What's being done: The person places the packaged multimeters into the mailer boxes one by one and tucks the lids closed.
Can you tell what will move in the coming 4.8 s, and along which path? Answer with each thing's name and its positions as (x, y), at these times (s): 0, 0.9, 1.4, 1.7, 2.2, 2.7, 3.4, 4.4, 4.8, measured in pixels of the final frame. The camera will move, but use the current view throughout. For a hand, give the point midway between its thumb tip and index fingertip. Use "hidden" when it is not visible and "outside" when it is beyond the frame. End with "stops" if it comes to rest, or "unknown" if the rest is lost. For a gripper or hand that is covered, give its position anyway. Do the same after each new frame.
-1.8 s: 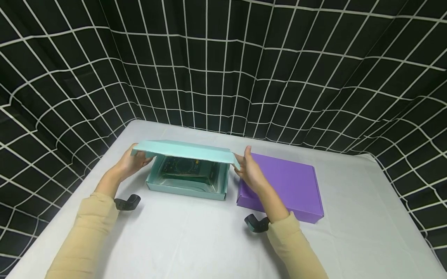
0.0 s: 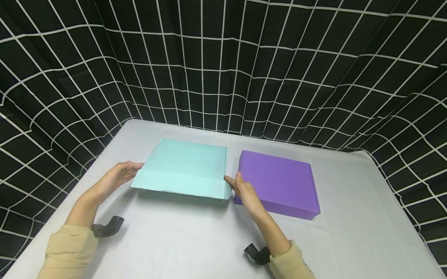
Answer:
left hand: (140, 163) (142, 178) (143, 182) (144, 183) (143, 185) (145, 188) (150, 178) (151, 185) (152, 185)
right hand: (236, 174) (228, 188) (226, 192) (226, 193) (225, 195) (225, 197) (222, 186) (225, 192) (224, 190)

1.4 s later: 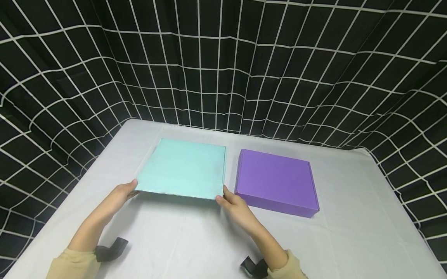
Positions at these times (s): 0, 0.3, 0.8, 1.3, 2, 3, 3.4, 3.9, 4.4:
left hand: (142, 182) (143, 183) (142, 185) (145, 187) (149, 177) (150, 184) stops

